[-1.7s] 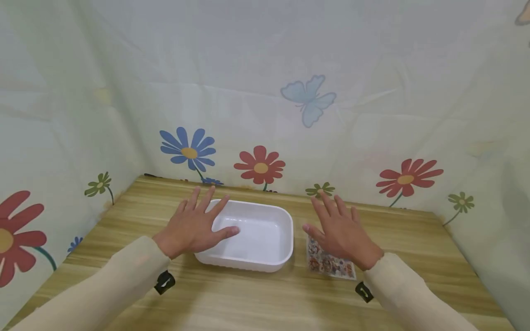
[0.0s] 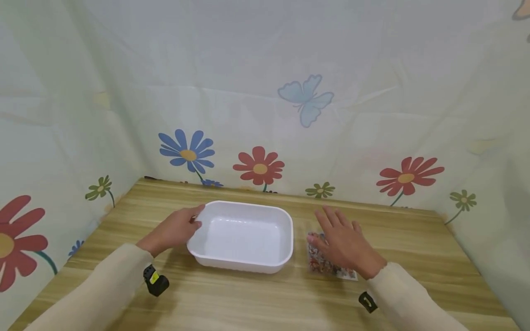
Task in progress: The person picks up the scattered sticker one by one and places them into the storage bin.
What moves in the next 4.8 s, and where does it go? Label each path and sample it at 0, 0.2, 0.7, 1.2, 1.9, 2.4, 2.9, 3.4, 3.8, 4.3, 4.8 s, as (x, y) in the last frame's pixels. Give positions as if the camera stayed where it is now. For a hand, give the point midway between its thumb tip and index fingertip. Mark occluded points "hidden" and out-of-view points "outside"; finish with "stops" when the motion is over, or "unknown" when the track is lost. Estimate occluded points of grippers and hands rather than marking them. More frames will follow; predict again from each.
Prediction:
right hand: (306, 221) (307, 222) (310, 224) (314, 228) (321, 238) (325, 239) (328, 248) stops

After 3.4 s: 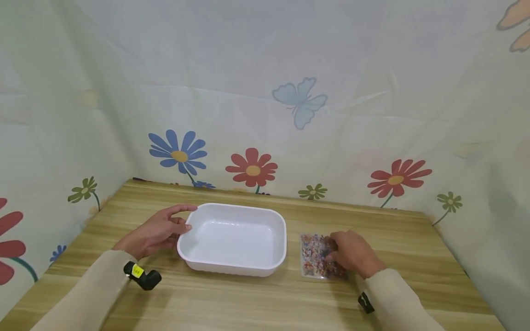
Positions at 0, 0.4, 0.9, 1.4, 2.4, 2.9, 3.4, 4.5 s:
clear cartoon sticker sheet: (323, 257) (323, 257) (323, 257) (324, 258) (325, 257) (324, 256) (324, 249) (315, 239)
right hand: (321, 248) (322, 245) (321, 245) (321, 246) (330, 233) (329, 232) (333, 226) (322, 217)

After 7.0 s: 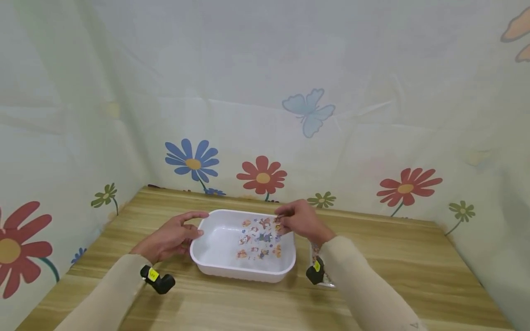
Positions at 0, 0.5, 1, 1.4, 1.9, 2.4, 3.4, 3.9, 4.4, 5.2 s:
clear cartoon sticker sheet: (261, 239) (254, 239) (248, 241) (245, 246) (244, 249) stops
right hand: (272, 217) (265, 216) (259, 218) (257, 222) (257, 224) (257, 224) (268, 219) (285, 219) (302, 224) (330, 235)

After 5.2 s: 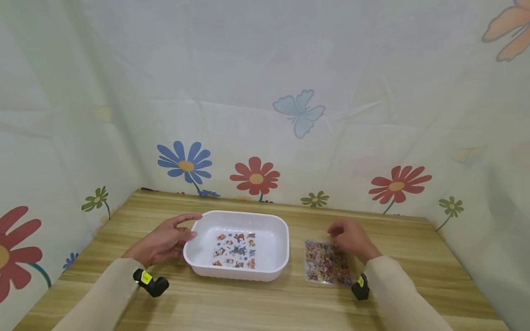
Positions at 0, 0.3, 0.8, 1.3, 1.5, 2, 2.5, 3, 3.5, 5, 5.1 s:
clear cartoon sticker sheet: (327, 262) (327, 262) (327, 260) (326, 258) (326, 259) (326, 259) (324, 258) (325, 258) (326, 253) (323, 240) (322, 240)
right hand: (324, 234) (329, 239) (332, 243) (331, 244) (331, 244) (332, 243) (334, 236) (336, 235) (336, 232) (334, 219) (333, 219)

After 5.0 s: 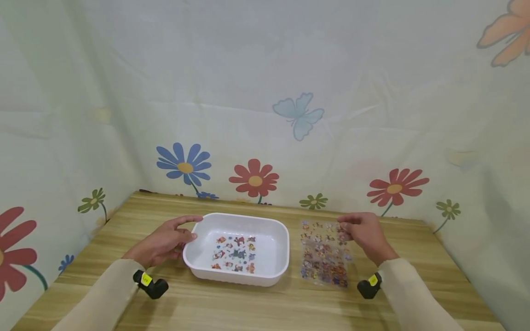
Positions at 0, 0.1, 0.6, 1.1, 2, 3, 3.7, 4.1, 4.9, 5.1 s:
clear cartoon sticker sheet: (325, 241) (323, 241) (315, 240) (307, 241) (292, 241) (273, 240) (264, 239) (256, 241) (240, 244) (239, 245)
right hand: (334, 221) (332, 221) (325, 219) (317, 219) (302, 220) (288, 219) (276, 218) (268, 218) (255, 222) (253, 223)

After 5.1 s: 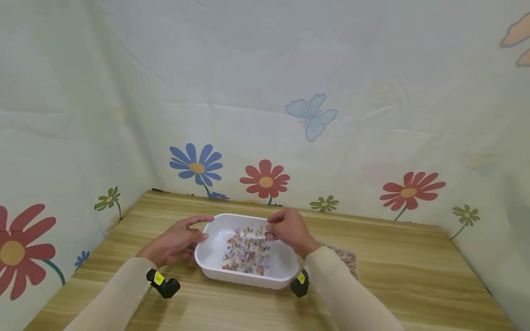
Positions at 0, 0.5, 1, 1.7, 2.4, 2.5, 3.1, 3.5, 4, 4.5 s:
right hand: (263, 224) (257, 226) (256, 228) (255, 229) (266, 226) (268, 225) (291, 224) (302, 229) (316, 234) (334, 240)

